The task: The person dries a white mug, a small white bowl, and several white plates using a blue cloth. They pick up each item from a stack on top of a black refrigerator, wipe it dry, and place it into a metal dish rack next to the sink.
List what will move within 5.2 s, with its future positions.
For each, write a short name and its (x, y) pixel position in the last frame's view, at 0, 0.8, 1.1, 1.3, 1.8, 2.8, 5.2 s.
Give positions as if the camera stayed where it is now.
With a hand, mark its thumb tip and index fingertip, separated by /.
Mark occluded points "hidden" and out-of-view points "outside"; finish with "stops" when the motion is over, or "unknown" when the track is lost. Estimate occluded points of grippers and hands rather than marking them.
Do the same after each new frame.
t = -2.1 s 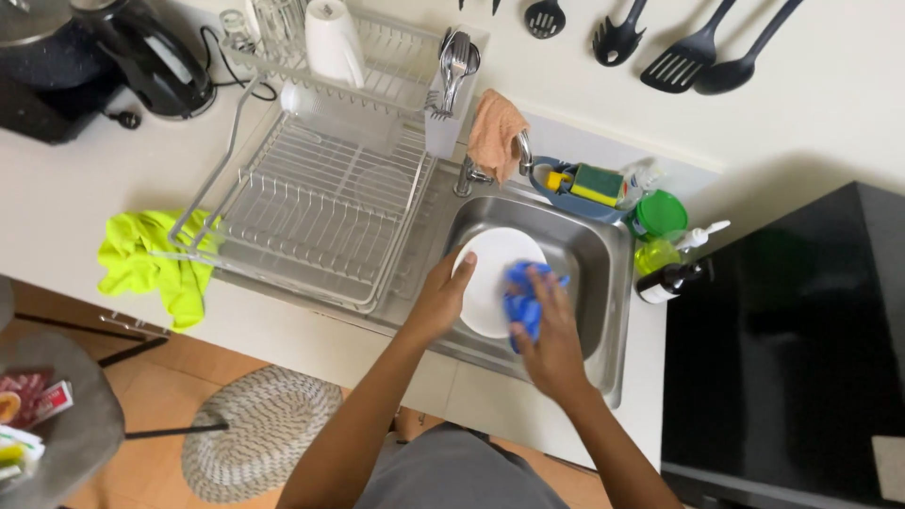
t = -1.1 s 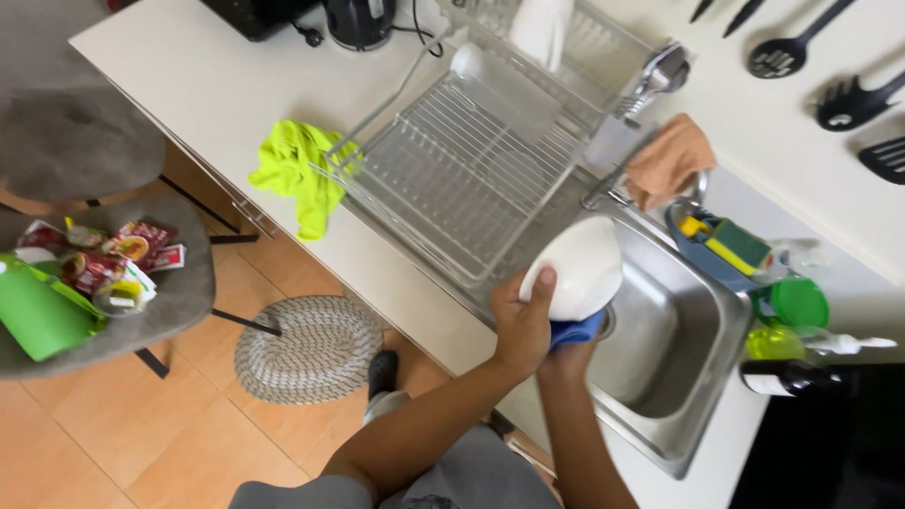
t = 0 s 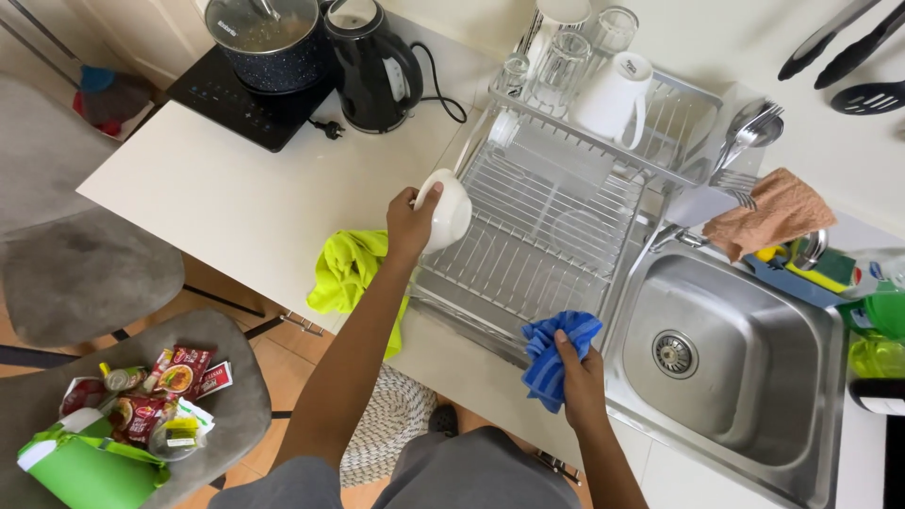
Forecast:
small white bowl: (444, 212) (427, 202) (435, 213) (434, 215) (430, 213) (425, 200) (425, 200)
blue striped cloth: (556, 353) (552, 349) (553, 349) (555, 351) (558, 352) (681, 405) hidden
left hand: (435, 185)/(429, 205) (411, 174)/(420, 180) (418, 182)/(426, 191) (420, 183)/(424, 194) (422, 186)/(420, 198) (673, 387)/(661, 364) outside
right hand: (564, 334)/(552, 336) (560, 329)/(546, 333) (559, 327)/(547, 330) (561, 328)/(549, 331) (565, 329)/(552, 333) (758, 412)/(693, 362) unknown

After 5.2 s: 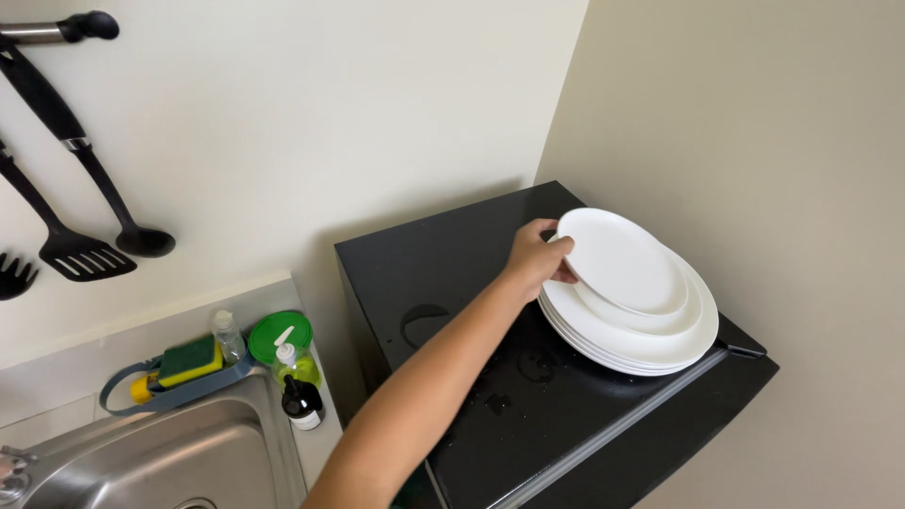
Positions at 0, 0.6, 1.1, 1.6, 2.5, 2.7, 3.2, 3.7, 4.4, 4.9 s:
blue striped cloth: hidden hidden (264, 486) outside (166, 441) (163, 461) (179, 457) (199, 461) outside outside
small white plate: (621, 260) (329, 326) (92, 458) outside (146, 487) (159, 466) (156, 456) outside outside outside
left hand: (569, 243)/(557, 227) (210, 345)/(219, 308) outside outside outside outside outside/(30, 486) outside outside outside

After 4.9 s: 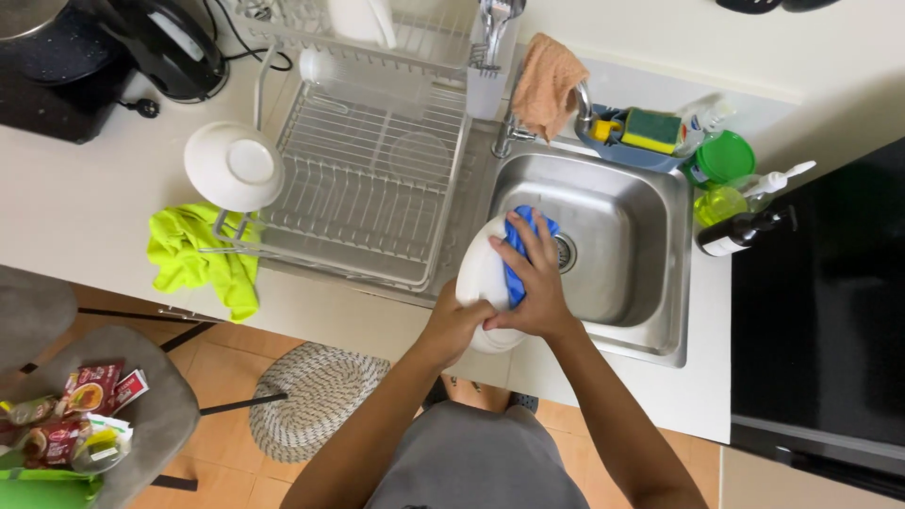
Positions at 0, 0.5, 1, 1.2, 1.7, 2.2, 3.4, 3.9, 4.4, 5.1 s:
blue striped cloth: (525, 247) (435, 333) (326, 289) (299, 271) (301, 269) (299, 265) (451, 328) (683, 397) (848, 502) outside
small white plate: (492, 283) (401, 264) (171, 153) (209, 150) (217, 160) (213, 156) (241, 165) stops
left hand: (488, 310)/(495, 295) (387, 318)/(387, 289) (142, 175)/(137, 165) (171, 160)/(170, 147) (184, 167)/(161, 138) (174, 159)/(163, 149) (438, 289)/(430, 284) (687, 422)/(701, 408) outside outside
right hand: (476, 323)/(491, 241) (457, 272)/(433, 268) (318, 257)/(315, 262) (291, 241)/(293, 242) (294, 238)/(297, 236) (294, 233)/(296, 233) (511, 308)/(477, 272) (671, 433)/(637, 392) outside/(837, 468) outside

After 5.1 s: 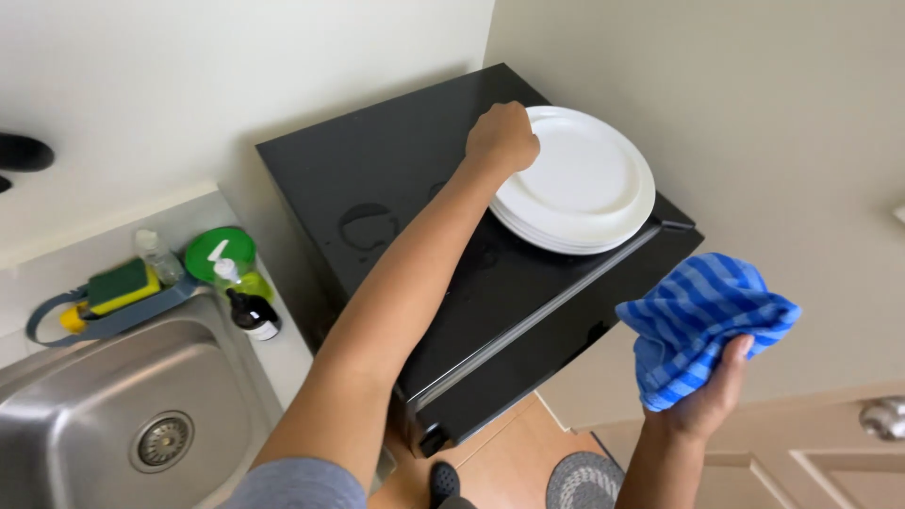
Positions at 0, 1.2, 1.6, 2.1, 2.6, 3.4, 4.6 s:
blue striped cloth: (703, 322) (552, 176) (485, 172) (361, 348) (58, 392) outside outside
medium white plate: (575, 161) (542, 89) (491, 164) (289, 437) outside outside outside
left hand: (525, 141)/(518, 140) (463, 44)/(460, 5) (384, 134)/(381, 94) (212, 368)/(231, 341) outside outside outside
right hand: (754, 345)/(730, 292) (550, 197)/(536, 131) (434, 224)/(420, 136) (348, 357)/(313, 295) (45, 350)/(47, 364) outside outside

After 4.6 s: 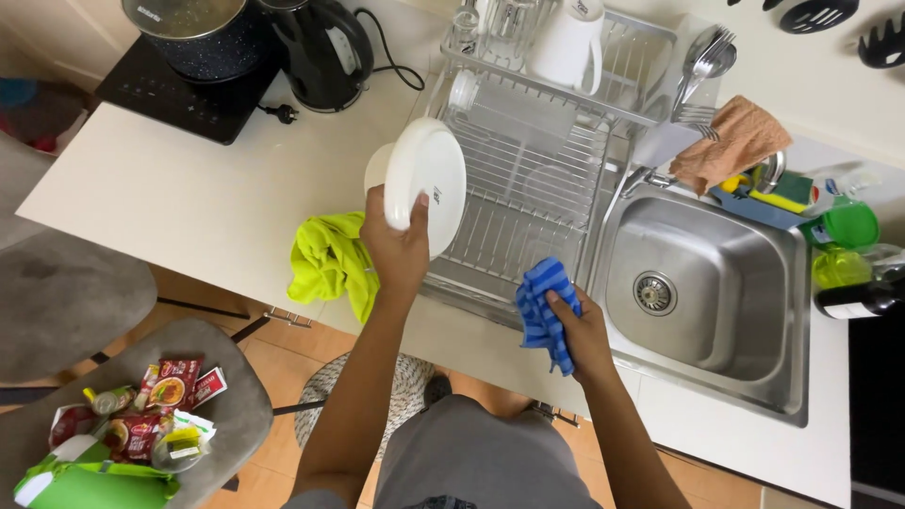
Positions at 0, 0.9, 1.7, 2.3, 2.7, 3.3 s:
blue striped cloth: (547, 311) (549, 327) (552, 331) stops
medium white plate: (427, 187) (428, 195) (447, 191) (433, 188) (426, 187) (425, 178)
left hand: (425, 197)/(405, 190) (427, 194)/(400, 168) (442, 184)/(425, 183) (429, 177)/(399, 160) (423, 174)/(380, 143) (446, 190)/(384, 144)
right hand: (551, 295)/(543, 293) (554, 311)/(547, 313) (553, 317)/(546, 313) (554, 318)/(546, 318) (556, 318)/(546, 316) (565, 320)/(549, 321)

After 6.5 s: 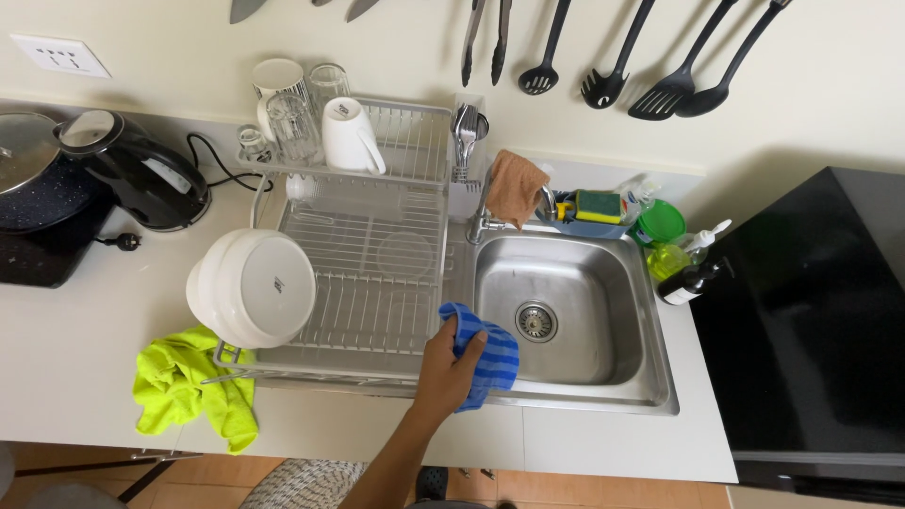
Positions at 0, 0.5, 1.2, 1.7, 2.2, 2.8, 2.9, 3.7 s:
blue striped cloth: (482, 356) (528, 377) outside outside outside outside outside outside
left hand: (483, 333)/(481, 337) (522, 352)/(522, 356) outside outside outside outside outside outside

